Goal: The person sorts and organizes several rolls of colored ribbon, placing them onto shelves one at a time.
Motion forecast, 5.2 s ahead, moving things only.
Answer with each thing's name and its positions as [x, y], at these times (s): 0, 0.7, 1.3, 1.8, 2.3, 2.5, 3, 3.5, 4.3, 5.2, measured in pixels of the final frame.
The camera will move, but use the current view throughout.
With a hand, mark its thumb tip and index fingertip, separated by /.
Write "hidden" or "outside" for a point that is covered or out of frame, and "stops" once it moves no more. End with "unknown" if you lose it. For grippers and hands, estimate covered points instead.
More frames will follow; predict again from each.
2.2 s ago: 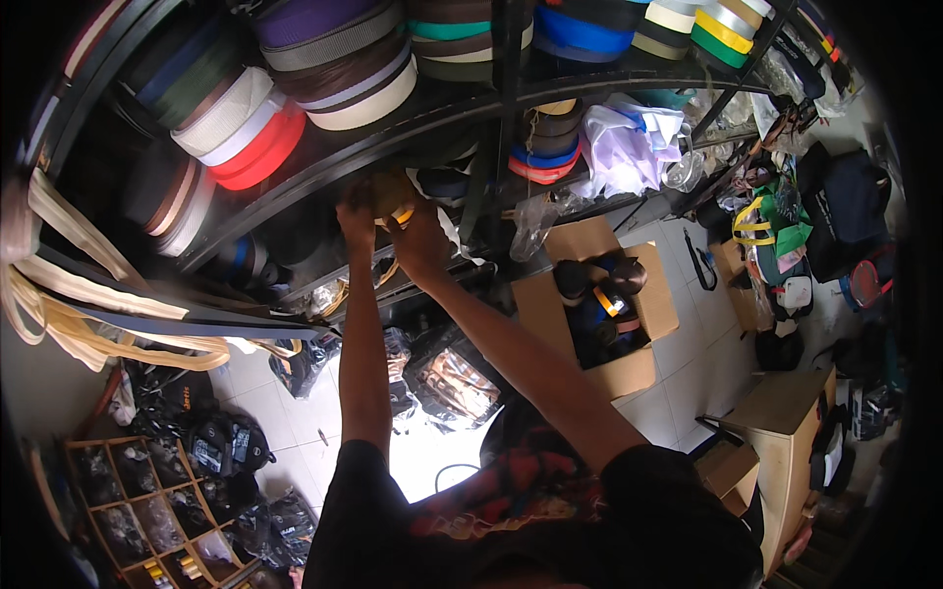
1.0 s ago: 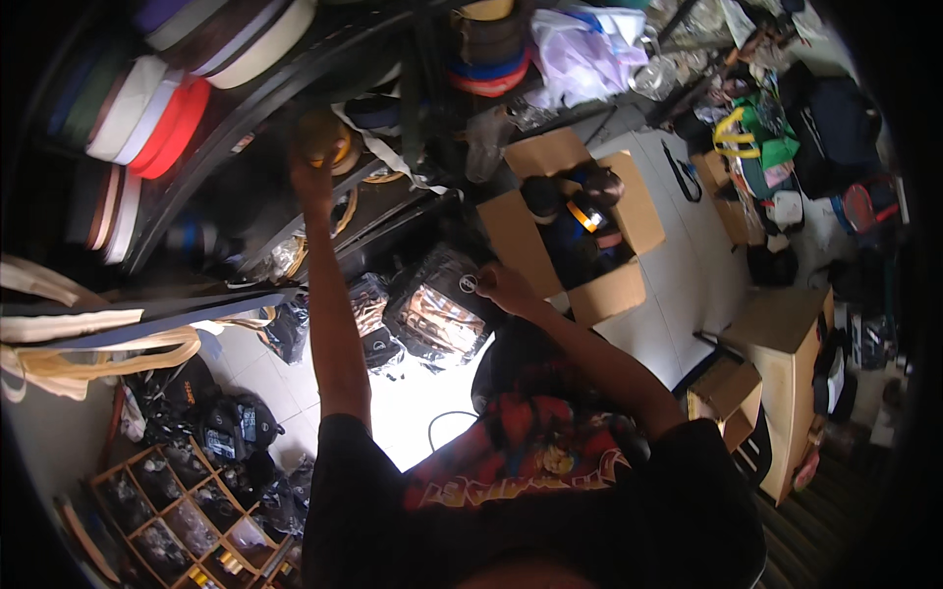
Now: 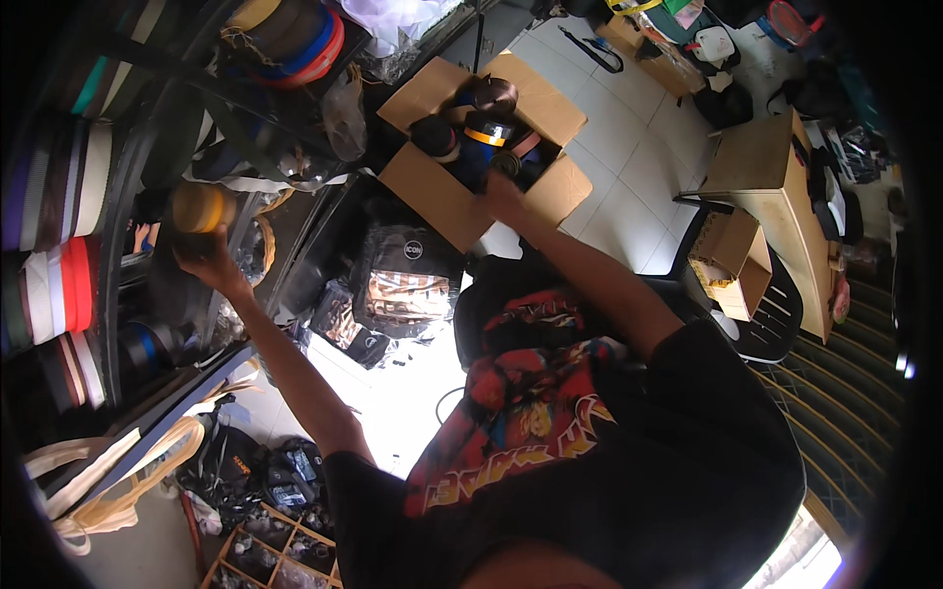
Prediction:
orange ribbon roll: [485, 137] [477, 137] [516, 147] [531, 159] [484, 186] [452, 209] [250, 306] [203, 264] [202, 263] [200, 243]
left hand: [224, 221]/[176, 234] [454, 327]/[451, 323] [527, 218]/[479, 196] [551, 176]/[504, 139] [515, 192]/[446, 166] [495, 213]/[420, 191] [287, 282]/[225, 296] [235, 252]/[188, 244] [233, 254]/[188, 245] [227, 250]/[186, 225]
right hand: [478, 196]/[486, 179] [483, 151]/[488, 119] [525, 154]/[522, 138] [537, 127]/[510, 142] [506, 181]/[482, 164] [466, 172]/[444, 190] [426, 228]/[424, 244] [443, 235]/[441, 243] [440, 244]/[438, 249] [410, 254]/[408, 248]

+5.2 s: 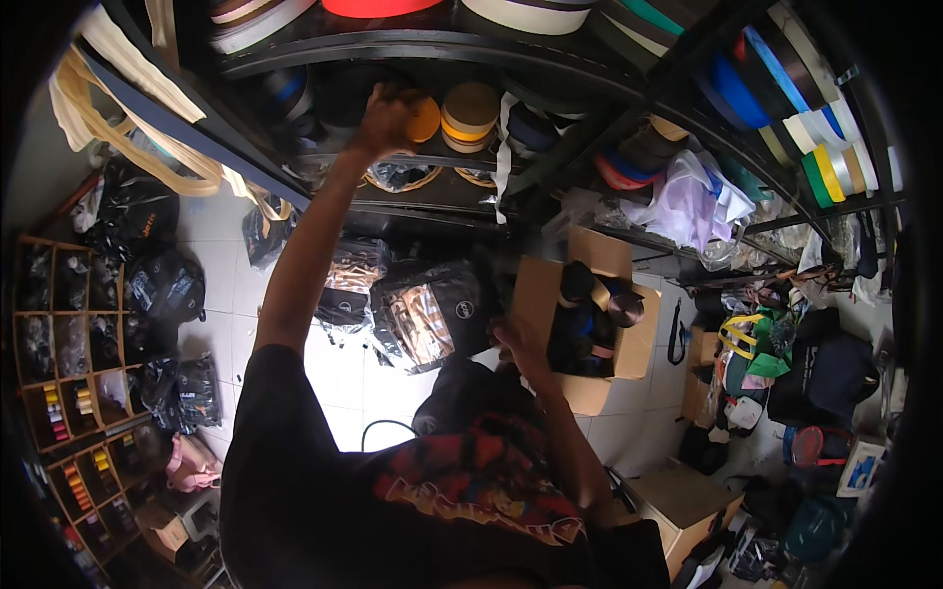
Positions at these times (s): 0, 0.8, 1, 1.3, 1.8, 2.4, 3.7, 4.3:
left hand: [415, 149]/[429, 96] [424, 147]/[393, 86] [406, 155]/[375, 96] [377, 131]/[379, 101] [378, 110]/[383, 84] [369, 124]/[364, 96] [449, 218]/[438, 199] [555, 352]/[555, 345]
right hand: [498, 327]/[495, 319] [420, 158]/[404, 93] [414, 159]/[387, 92] [398, 156]/[382, 98] [405, 158]/[390, 102] [406, 163]/[400, 89] [487, 262]/[485, 245] [562, 405]/[563, 397]

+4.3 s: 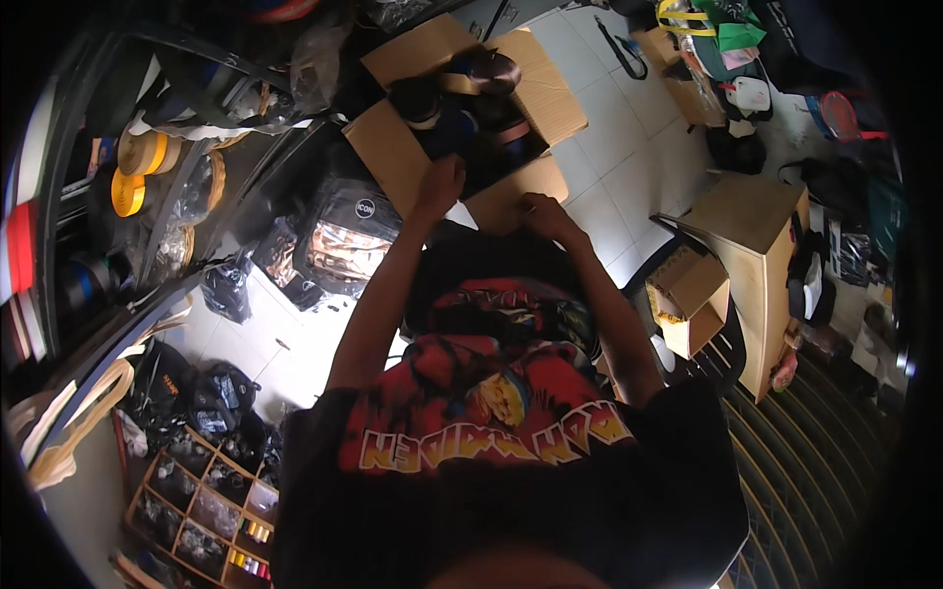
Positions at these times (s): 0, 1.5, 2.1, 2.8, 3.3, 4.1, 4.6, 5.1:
reddish-brown ribbon roll: [513, 133] [502, 135] [537, 140] [503, 212] [504, 208] [549, 193] [535, 208] [497, 207]
left hand: [465, 175]/[461, 168] [473, 212]/[471, 200] [514, 142]/[494, 114] [451, 157]/[462, 147] [468, 213]/[461, 185] [543, 200]/[525, 178] [537, 220]/[512, 187] [503, 210]/[467, 181]
right hand: [523, 216]/[520, 205] [514, 138]/[504, 133] [561, 150]/[578, 148] [522, 205]/[521, 193] [518, 191]/[511, 182] [563, 156]/[549, 146] [524, 160]/[510, 164] [485, 169]/[478, 165]

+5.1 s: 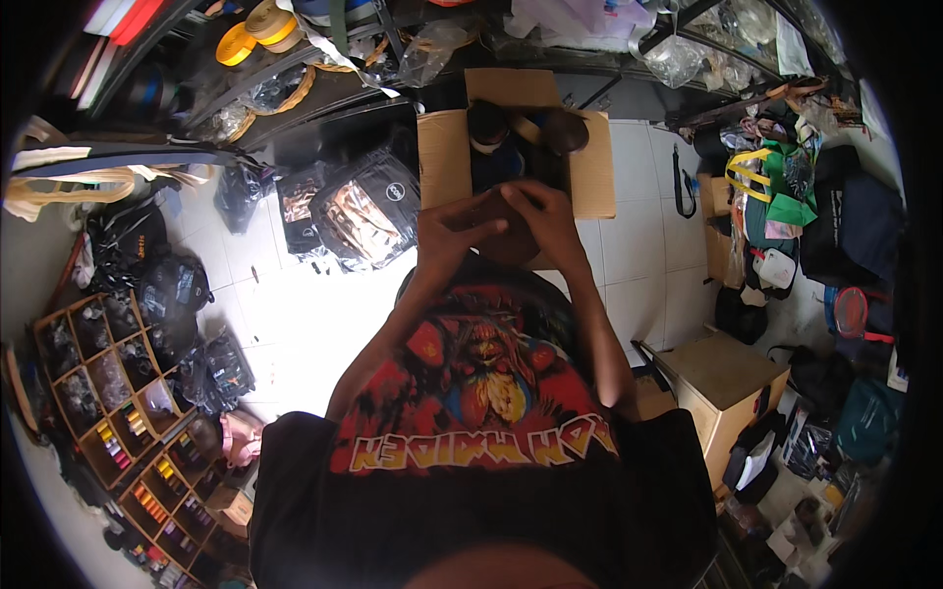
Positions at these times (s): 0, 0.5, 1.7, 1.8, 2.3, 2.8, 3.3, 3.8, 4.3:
reddish-brown ribbon roll: [501, 225] [434, 180] [239, 36] [235, 33] [271, 8] [277, 6] [260, 7] stops
left hand: [504, 228]/[488, 195] [420, 174]/[418, 170] [254, 60]/[224, 42] [250, 56]/[227, 30] [272, 9]/outside [278, 11]/[282, 0] [281, 16]/outside [251, 43]/[229, 37] [398, 242]/[404, 238]
right hand: [507, 192]/[504, 189] [462, 155]/[465, 152] [275, 24]/[289, 24] [274, 27]/[285, 28] [274, 26]/[291, 21] [272, 43]/[287, 18] [276, 51]/[289, 21] [390, 153]/[391, 156] [542, 223]/[545, 221]

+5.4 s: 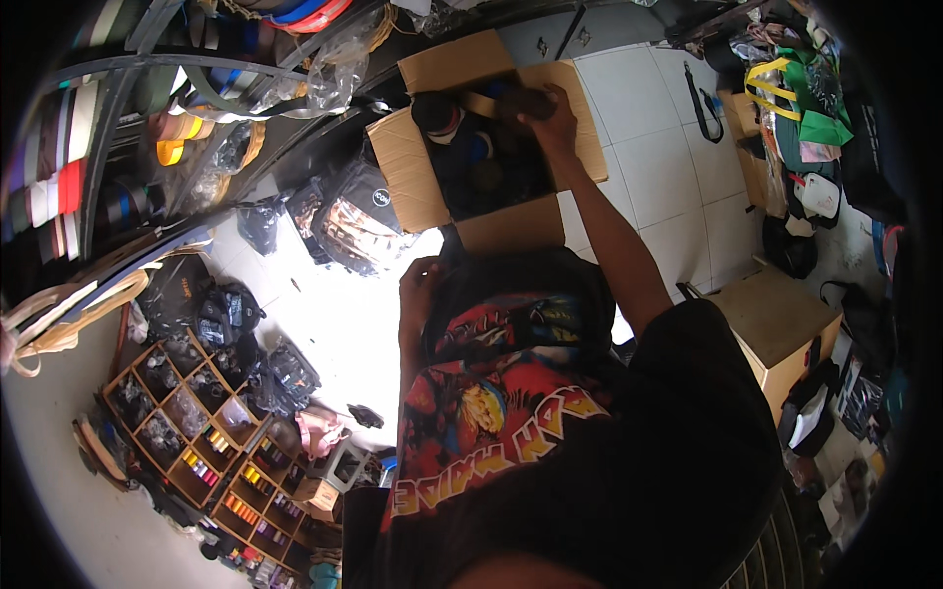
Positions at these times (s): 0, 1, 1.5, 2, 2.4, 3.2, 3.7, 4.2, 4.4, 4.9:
glossy dark brown ribbon roll: [526, 107] [347, 211] [157, 205] [149, 155] [160, 145] [163, 139] [157, 150] stops
left hand: [435, 266]/[439, 261] [335, 216]/[353, 208] [166, 207]/[171, 198] [156, 154]/[157, 147] [170, 138]/[169, 140] [193, 135]/[176, 145] [265, 191]/[267, 186] [409, 251]/[413, 245] [442, 232]/[442, 228] [487, 234]/[481, 226]
right hand: [519, 117]/[546, 85] [377, 186]/[384, 163] [203, 199]/[212, 167] [312, 194]/[322, 179] [364, 202]/[373, 196] [372, 211]/[381, 206] [457, 194]/[459, 192] [512, 166]/[524, 156] [473, 151]/[490, 131] [476, 168]/[484, 135]

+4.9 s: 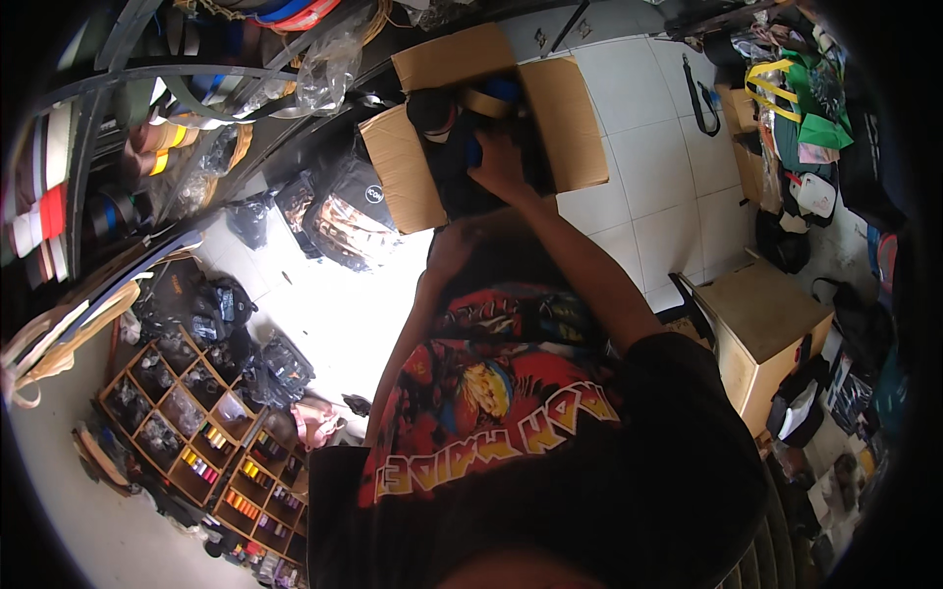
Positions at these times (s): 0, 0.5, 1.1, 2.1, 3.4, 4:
khaki ribbon roll: [488, 103] [488, 103] [488, 103] [503, 120] [331, 254] [352, 250]
blue ribbon roll: [479, 152] [465, 138] [474, 138] hidden hidden hidden
left hand: [481, 233]/[474, 224] [470, 226]/[465, 215] [449, 234]/[448, 224] [429, 219]/[434, 210] [314, 256]/[312, 219] [333, 241]/[329, 211]
right hand: [469, 166]/[478, 132] [461, 155]/[474, 121] [498, 133]/[505, 124] [511, 133]/[525, 109] [319, 203]/[329, 191] [335, 205]/[347, 196]

